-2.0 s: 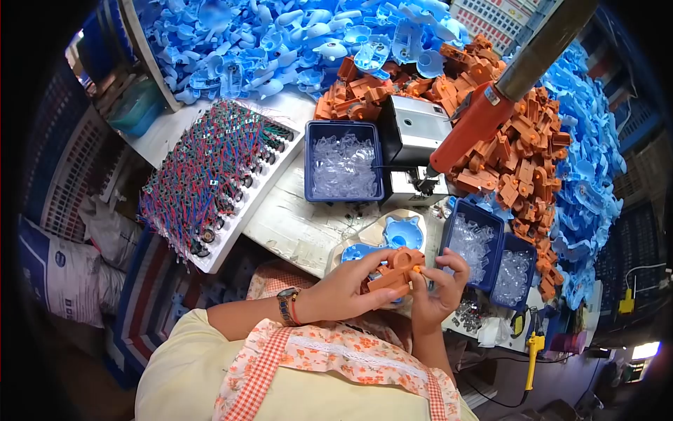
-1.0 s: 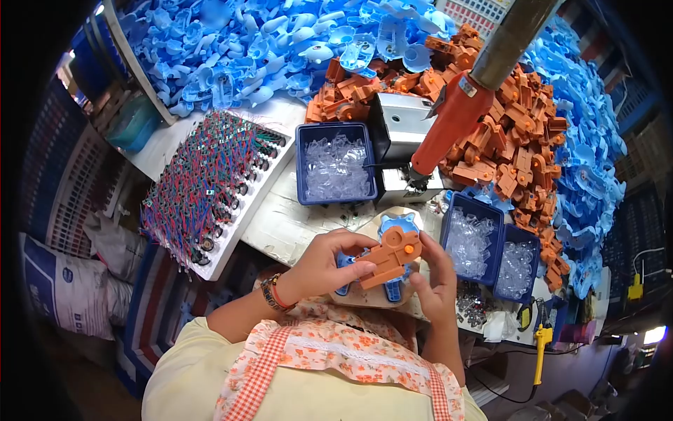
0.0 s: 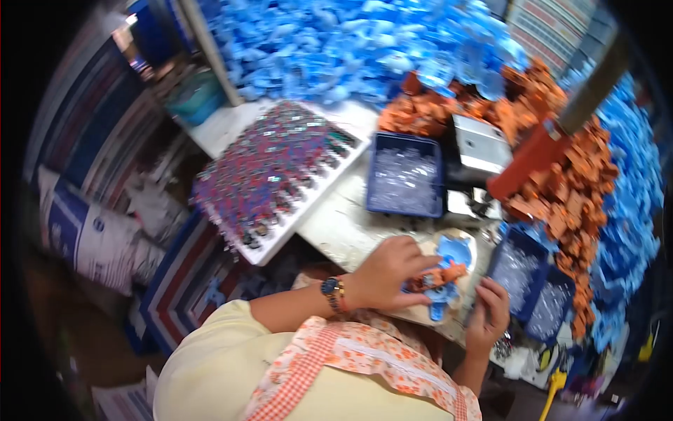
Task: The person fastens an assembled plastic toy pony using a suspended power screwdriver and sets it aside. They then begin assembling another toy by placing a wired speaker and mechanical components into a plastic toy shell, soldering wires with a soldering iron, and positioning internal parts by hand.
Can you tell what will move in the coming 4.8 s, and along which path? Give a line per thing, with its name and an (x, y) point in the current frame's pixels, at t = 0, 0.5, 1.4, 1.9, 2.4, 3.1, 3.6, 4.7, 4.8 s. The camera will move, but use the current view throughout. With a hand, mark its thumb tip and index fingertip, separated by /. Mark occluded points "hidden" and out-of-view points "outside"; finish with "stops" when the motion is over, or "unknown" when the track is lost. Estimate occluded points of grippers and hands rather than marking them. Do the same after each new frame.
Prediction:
small speaker with red and blue wires: hidden hidden hidden (310, 126) (282, 141) (278, 163) (277, 175) (377, 264) (378, 269)
left hand: (425, 298)/(437, 261) (280, 171)/(280, 167) (317, 137)/(316, 132) (299, 120)/(304, 116) (260, 120)/(266, 112) (261, 151)/(270, 146) (258, 148)/(266, 141) (365, 253)/(377, 248) (368, 266)/(381, 260)
right hand: (480, 300)/(478, 289) (481, 310)/(475, 308) (473, 310)/(469, 307) (477, 308)/(473, 304) (470, 308)/(465, 304) (464, 313)/(459, 308) (465, 312)/(460, 306) (389, 277)/(399, 261) (396, 274)/(407, 256)

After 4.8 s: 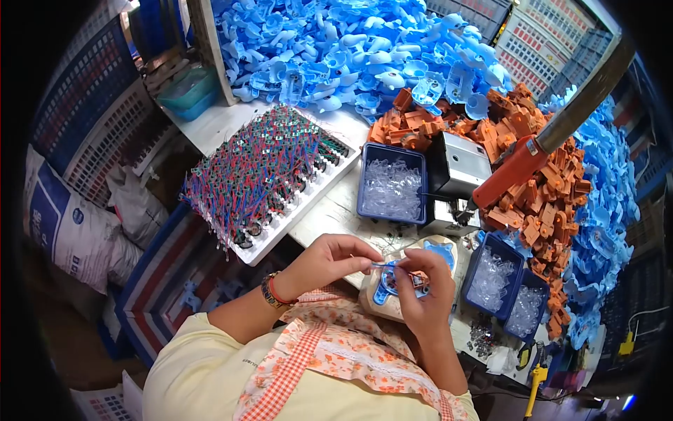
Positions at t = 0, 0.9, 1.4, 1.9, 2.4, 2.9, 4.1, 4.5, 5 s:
small speaker with red and blue wires: (379, 265) (369, 272) (363, 282) (370, 289) (365, 291) (391, 295) (374, 263) (382, 277) (381, 281)
yellow soldering iron: (537, 382) (537, 382) (537, 382) (537, 382) (537, 382) (537, 382) (535, 385) (540, 397) (445, 347)
left hand: (368, 263)/(380, 258) (361, 265)/(360, 262) (369, 269)/(367, 266) (374, 266)/(372, 265) (370, 272)/(370, 276) (382, 295)/(389, 297) (392, 270)/(390, 267) (394, 281)/(393, 278) (388, 287)/(390, 282)
right hand: (395, 270)/(406, 252) (396, 288)/(397, 278) (377, 294)/(382, 276) (362, 295)/(365, 270) (382, 318)/(389, 283) (397, 293)/(397, 282) (541, 378)/(544, 379) (550, 390)/(549, 390) (434, 355)/(458, 344)

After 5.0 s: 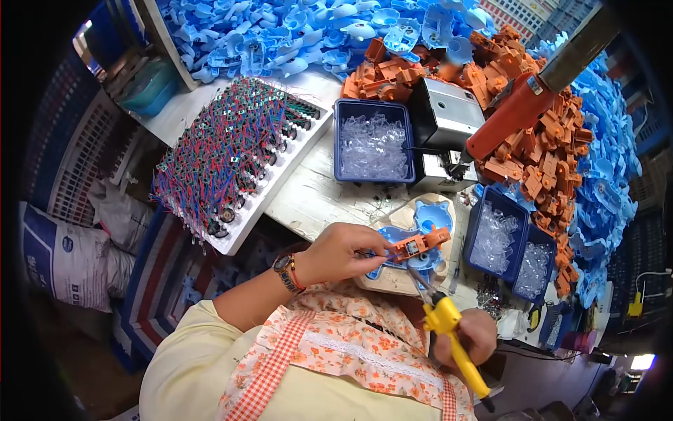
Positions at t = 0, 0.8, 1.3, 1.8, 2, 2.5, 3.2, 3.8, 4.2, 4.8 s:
small speaker with red and blue wires: (370, 254) (370, 249) (373, 249) (373, 247) (373, 247) (374, 246) (378, 246) stops
yellow soldering iron: (450, 332) (415, 322) (412, 320) (412, 317) (411, 317) (421, 324) (476, 327) (466, 312) stops
left hand: (380, 260)/(381, 253) (379, 258)/(380, 254) (379, 256)/(379, 252) (383, 256)/(380, 252) (382, 255)/(380, 251) (383, 255)/(381, 251) (382, 255)/(381, 250) (392, 252)/(389, 247) stops
right hand: (438, 336)/(465, 322) (409, 320)/(427, 321) (413, 319)/(429, 319) (410, 317)/(426, 319) (410, 319)/(428, 319) (424, 323)/(442, 321) (477, 324)/(493, 313) (450, 305)/(469, 295) (444, 301)/(465, 296) (445, 306)/(462, 296)

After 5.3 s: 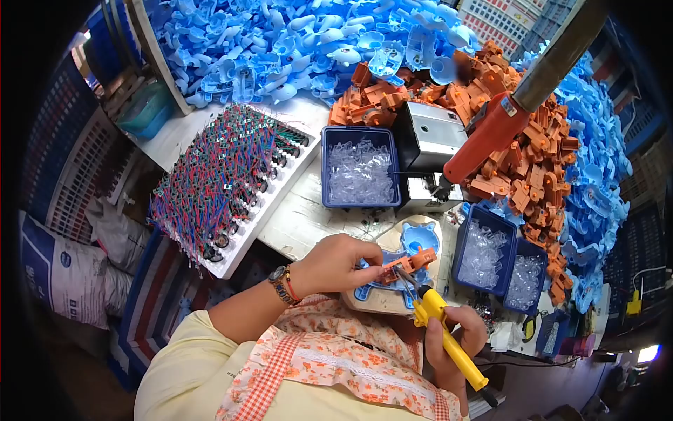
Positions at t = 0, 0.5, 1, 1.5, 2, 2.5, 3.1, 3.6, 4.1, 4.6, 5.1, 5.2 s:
small speaker with red and blue wires: (366, 265) (365, 265) (366, 265) (366, 264) (366, 265) (353, 258) (340, 250) (339, 256) hidden hidden hidden hidden
yellow soldering iron: (440, 323) (443, 323) (442, 323) (441, 323) (444, 324) (469, 337) (474, 338) (469, 337) (457, 339) (444, 336) stops
left hand: (378, 273)/(376, 267) (378, 272)/(374, 267) (378, 271)/(375, 266) (379, 273)/(375, 267) (378, 272)/(375, 267) (370, 252)/(370, 246) (341, 241)/(338, 234) (345, 242)/(346, 236) (379, 277)/(378, 272) stops
right hand: (430, 323)/(448, 312) (432, 322)/(449, 311) (431, 323)/(450, 311) (429, 323)/(446, 311) (434, 324)/(452, 313) (470, 338)/(486, 325) (478, 333)/(487, 324) (472, 334)/(484, 323) (454, 341)/(473, 328) (433, 337)/(456, 328) stops

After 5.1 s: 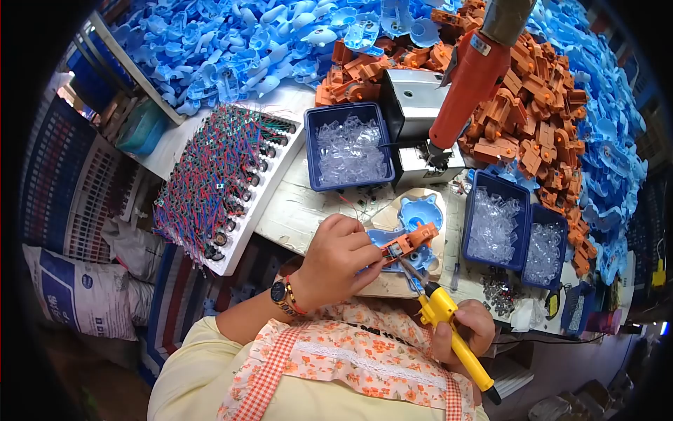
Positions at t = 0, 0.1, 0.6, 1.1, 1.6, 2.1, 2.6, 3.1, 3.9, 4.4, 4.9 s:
orange plastic gearbox: (409, 242) (409, 242) (409, 242) (409, 242) (409, 242) (409, 242) (408, 241) (406, 226) (404, 236) stops
yellow soldering iron: (447, 322) (447, 322) (445, 321) (447, 320) (463, 322) (469, 325) (488, 330) (491, 327) (488, 324) (463, 328) (452, 330)
left hand: (377, 262)/(372, 259) (377, 262)/(372, 259) (377, 263)/(374, 261) (376, 264)/(375, 260) (352, 309)/(346, 298) (325, 293)/(339, 291) (394, 283)/(402, 275) (408, 256)/(414, 245) (391, 261)/(391, 262) stops
right hand: (433, 324)/(459, 314) (433, 324)/(459, 314) (433, 323)/(456, 314) (437, 322)/(459, 311) (453, 321)/(475, 310) (460, 327)/(481, 316) (486, 330)/(506, 319) (491, 324)/(508, 314) (489, 320)/(503, 310) (452, 327)/(475, 321) (442, 329)/(463, 322)

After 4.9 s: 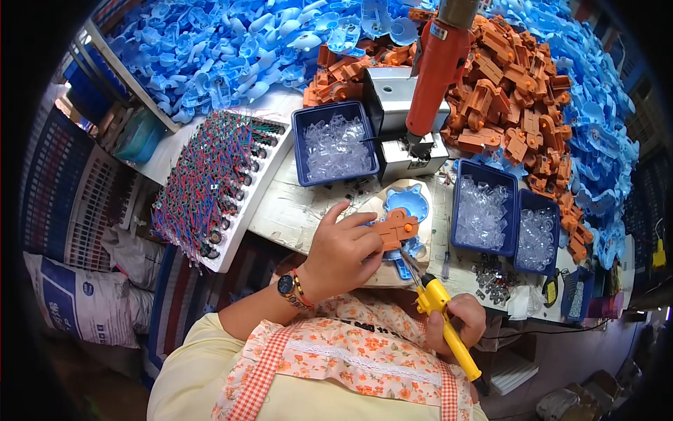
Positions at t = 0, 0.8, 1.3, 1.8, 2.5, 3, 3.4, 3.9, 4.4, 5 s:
yellow soldering iron: (442, 314) (441, 314) (441, 313) (439, 314) (440, 314) (441, 313) (443, 315) (466, 317) (588, 359) (574, 322)
right hand: (431, 314)/(452, 305) (431, 314)/(452, 306) (429, 312)/(449, 308) (428, 313)/(448, 309) (430, 313)/(450, 307) (430, 312)/(452, 304) (431, 316)/(452, 307) (457, 315)/(476, 310) (599, 345)/(600, 347) (580, 312)/(580, 310)

